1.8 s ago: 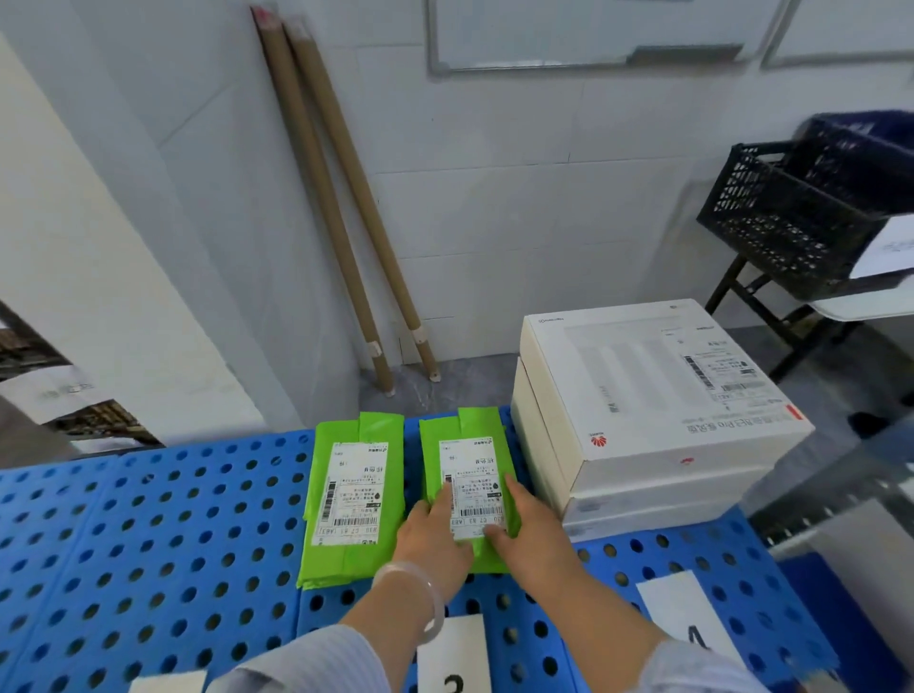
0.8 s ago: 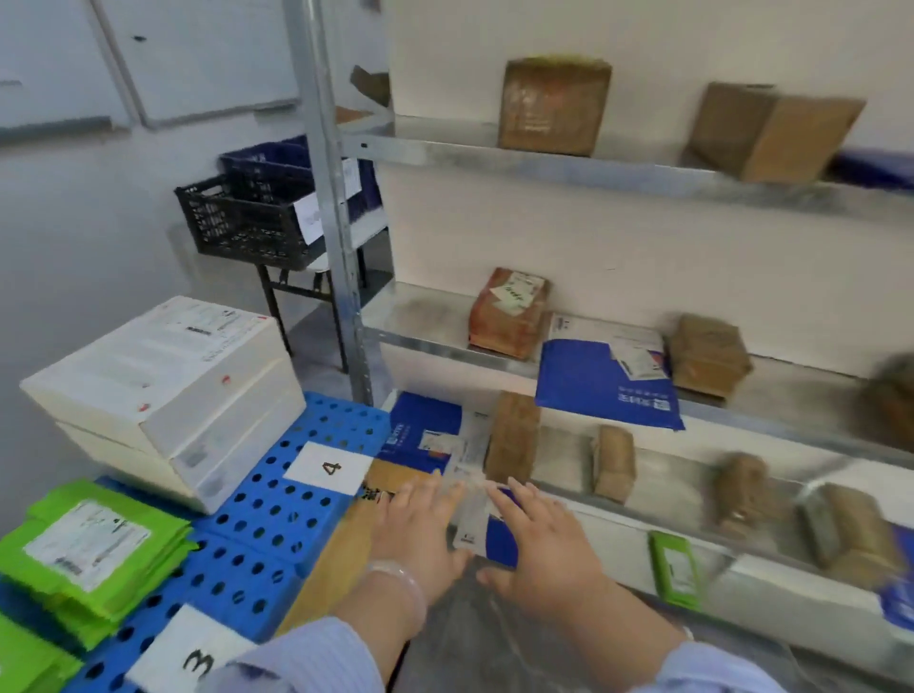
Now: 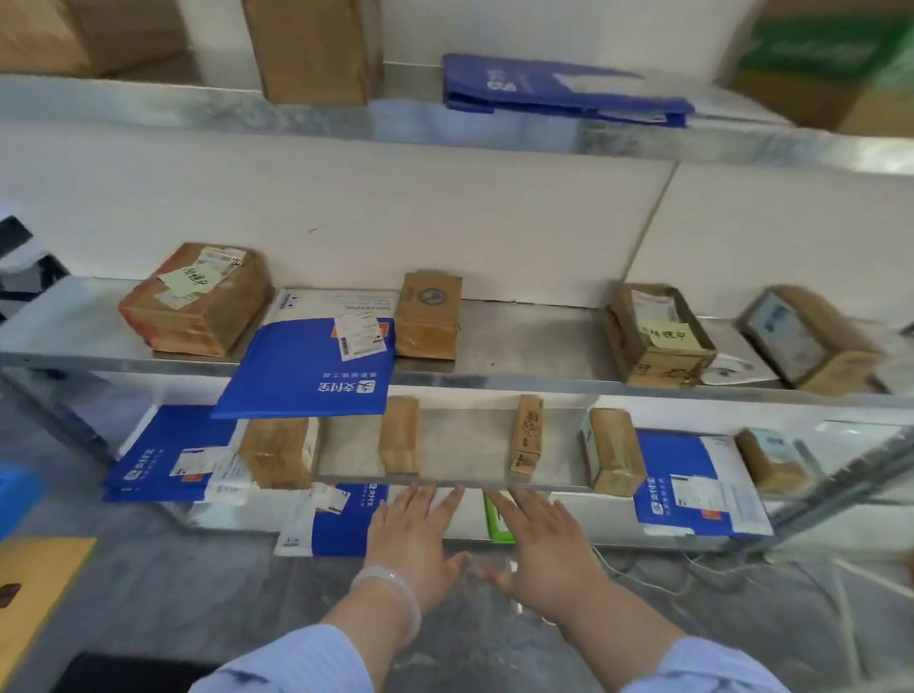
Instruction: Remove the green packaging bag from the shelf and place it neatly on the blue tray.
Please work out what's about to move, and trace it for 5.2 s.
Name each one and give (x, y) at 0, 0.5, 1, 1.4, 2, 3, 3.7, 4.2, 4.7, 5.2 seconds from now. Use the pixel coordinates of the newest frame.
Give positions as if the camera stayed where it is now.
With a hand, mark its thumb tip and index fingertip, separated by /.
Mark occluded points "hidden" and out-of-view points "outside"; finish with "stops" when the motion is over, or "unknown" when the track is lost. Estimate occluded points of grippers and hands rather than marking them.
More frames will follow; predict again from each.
green packaging bag with white label: (497, 520) (497, 520) (497, 520) (497, 520) (506, 516) (512, 536) (554, 539) (523, 540) (140, 688) outside
left hand: (470, 542)/(459, 472) (509, 543)/(503, 495) (510, 540)/(502, 509) (510, 538)/(505, 514) (498, 541)/(494, 525) (502, 550)/(498, 526) (539, 560)/(534, 518) (511, 589)/(494, 526) outside outside
right hand: (471, 569)/(490, 509) (538, 581)/(547, 540) (532, 540)/(539, 514) (524, 540)/(525, 520) (522, 542)/(521, 531) (524, 554)/(525, 527) (570, 566)/(572, 528) (555, 579)/(544, 519) outside/(155, 645) outside

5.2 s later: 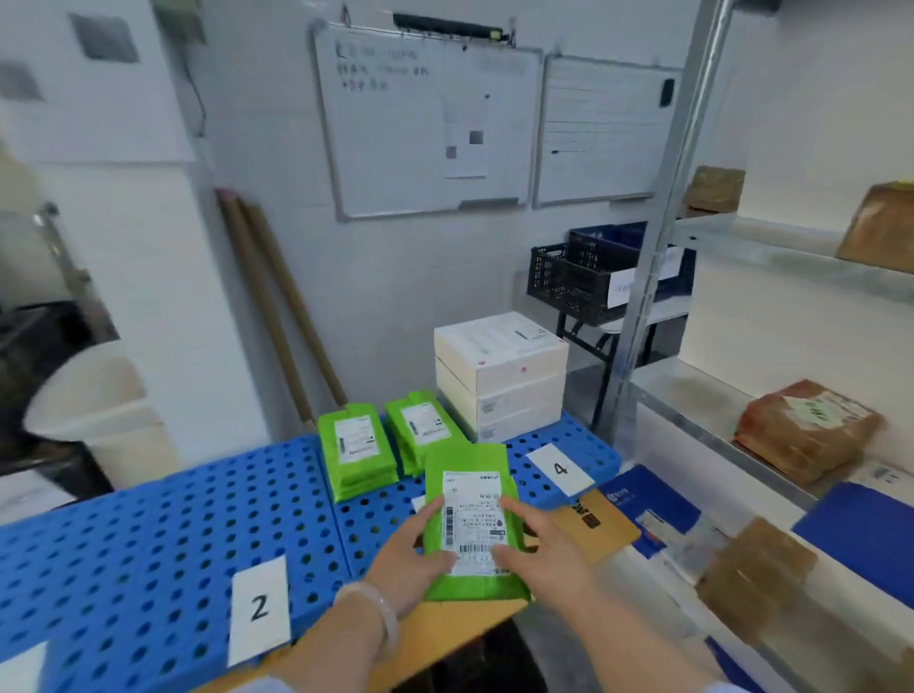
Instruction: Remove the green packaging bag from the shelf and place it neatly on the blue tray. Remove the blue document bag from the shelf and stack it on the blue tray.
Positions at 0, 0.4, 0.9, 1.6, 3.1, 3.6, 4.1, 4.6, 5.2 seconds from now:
green packaging bag with white label: (473, 520) (406, 459) (372, 426) (358, 433) hidden hidden hidden hidden hidden
left hand: (451, 556)/(443, 497) (391, 482)/(378, 444) (364, 451)/(338, 430) (350, 451)/(324, 437) outside unknown
right hand: (493, 554)/(498, 499) (422, 472)/(424, 436) (390, 432)/(387, 408) (373, 439)/(369, 411) outside unknown

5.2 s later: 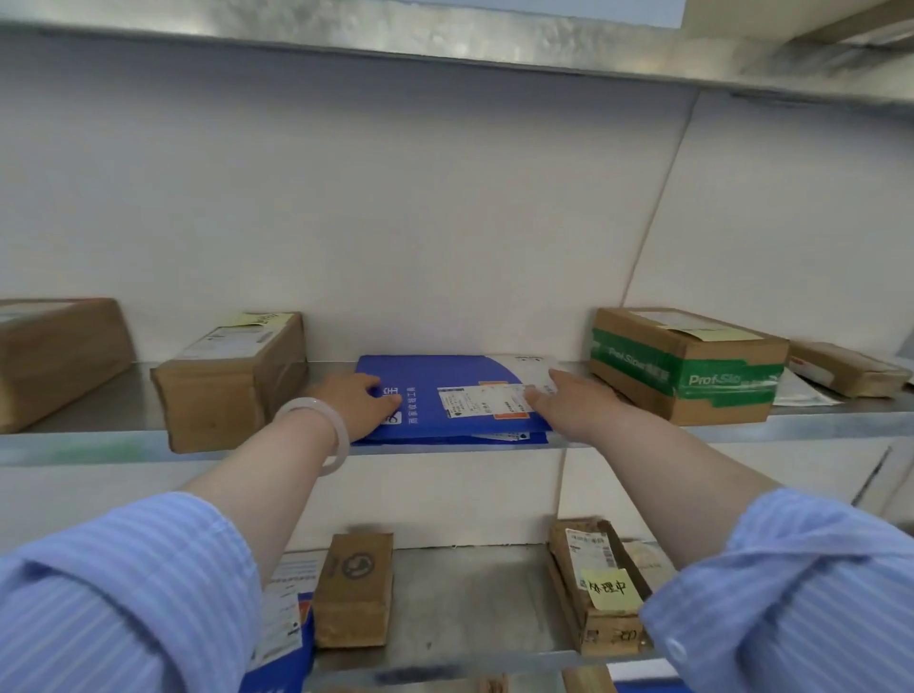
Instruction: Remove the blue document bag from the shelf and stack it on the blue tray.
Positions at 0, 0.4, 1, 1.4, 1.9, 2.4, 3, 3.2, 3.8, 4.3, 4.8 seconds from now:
blue and white document bags: (460, 399) (466, 398) (488, 439) (444, 557) outside hidden hidden hidden hidden hidden hidden
left hand: (399, 392)/(378, 376) (398, 395)/(378, 374) (396, 456)/(377, 399) (339, 621)/(312, 553) outside unknown
right hand: (524, 386)/(549, 369) (541, 394)/(562, 401) (574, 438)/(585, 397) (554, 546)/(548, 476) outside unknown

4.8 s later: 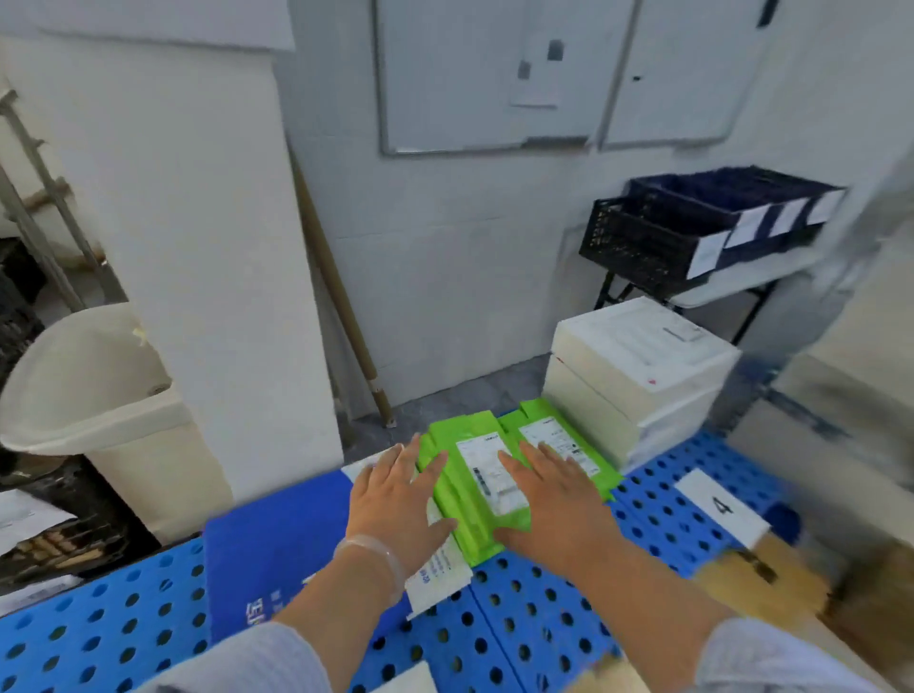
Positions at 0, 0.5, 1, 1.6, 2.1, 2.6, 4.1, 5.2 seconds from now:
blue and white document bag with tilted label: outside outside outside outside outside outside outside (912, 606)
left hand: (457, 507)/(443, 439) outside unknown
right hand: (488, 524)/(502, 441) outside unknown

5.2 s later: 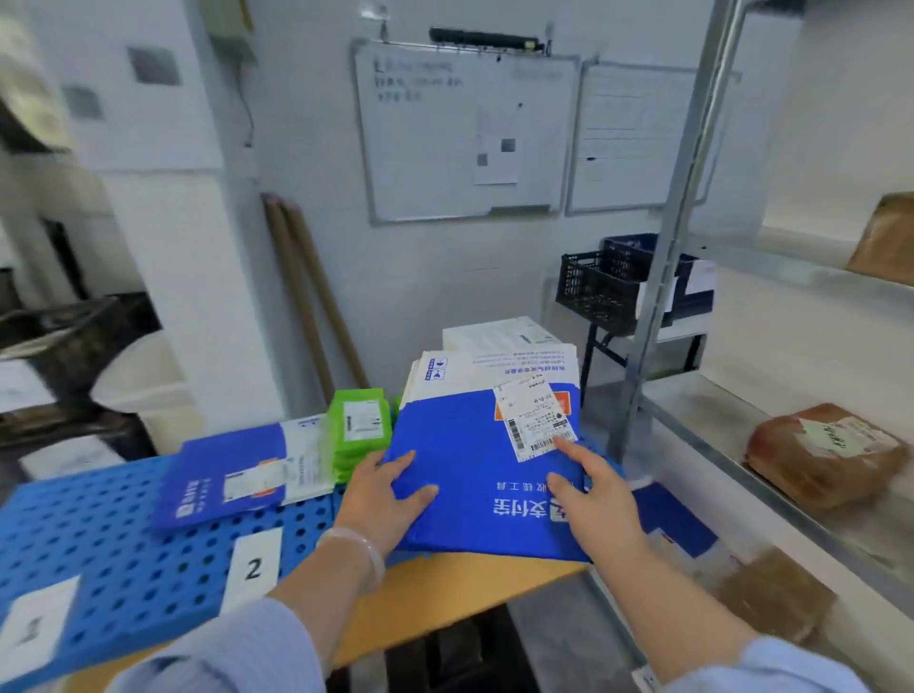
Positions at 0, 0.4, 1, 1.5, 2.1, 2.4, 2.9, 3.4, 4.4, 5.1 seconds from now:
blue and white document bag with tilted label: (486, 450) (297, 406) (233, 392) (219, 426) (200, 448) (212, 458) (227, 464) (238, 458) (238, 458) hidden
left hand: (435, 481)/(409, 448) (230, 449)/(205, 428) (199, 430)/(189, 402) (147, 448)/(151, 424) (121, 457)/(135, 432) (159, 456)/(160, 436) (187, 468)/(184, 442) (233, 455)/(229, 420) (420, 481)/(434, 427) outside
right hand: (552, 475)/(556, 442) (347, 422)/(353, 390) (272, 396)/(314, 363) (327, 370)/(368, 363) (277, 436)/(290, 436) (284, 443)/(297, 427) (266, 465)/(285, 437) (242, 458)/(263, 413) (404, 495)/(458, 440) outside

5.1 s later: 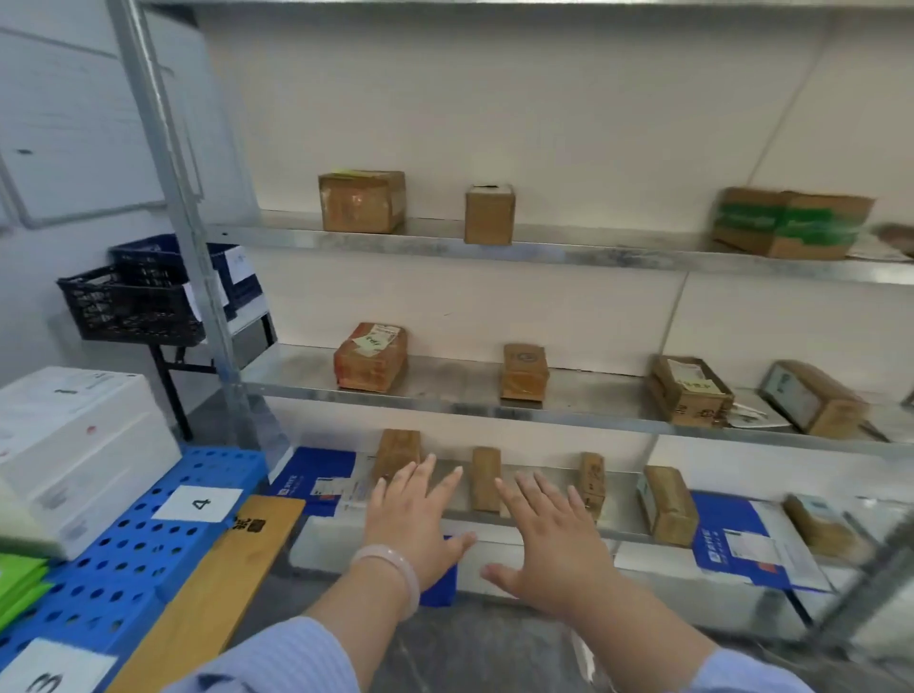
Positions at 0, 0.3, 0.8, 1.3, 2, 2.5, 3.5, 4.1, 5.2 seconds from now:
blue and white document bag: (317, 480) (317, 480) (317, 480) (317, 480) (317, 480) (317, 480) (317, 480) (336, 485) (327, 465)
left hand: (476, 522)/(460, 453) (549, 513)/(530, 451) (455, 490)/(440, 443) (349, 458)/(338, 429) (345, 436)/(330, 412) (346, 437)/(330, 415) (322, 471)/(306, 459) (305, 497)/(285, 486) (291, 468)/(264, 460)
right hand: (479, 554)/(497, 466) (554, 533)/(563, 455) (473, 499)/(482, 438) (365, 468)/(378, 426) (358, 431)/(361, 402) (363, 437)/(365, 410) (340, 489)/(364, 467) (359, 502)/(380, 492) (359, 464)/(363, 461)

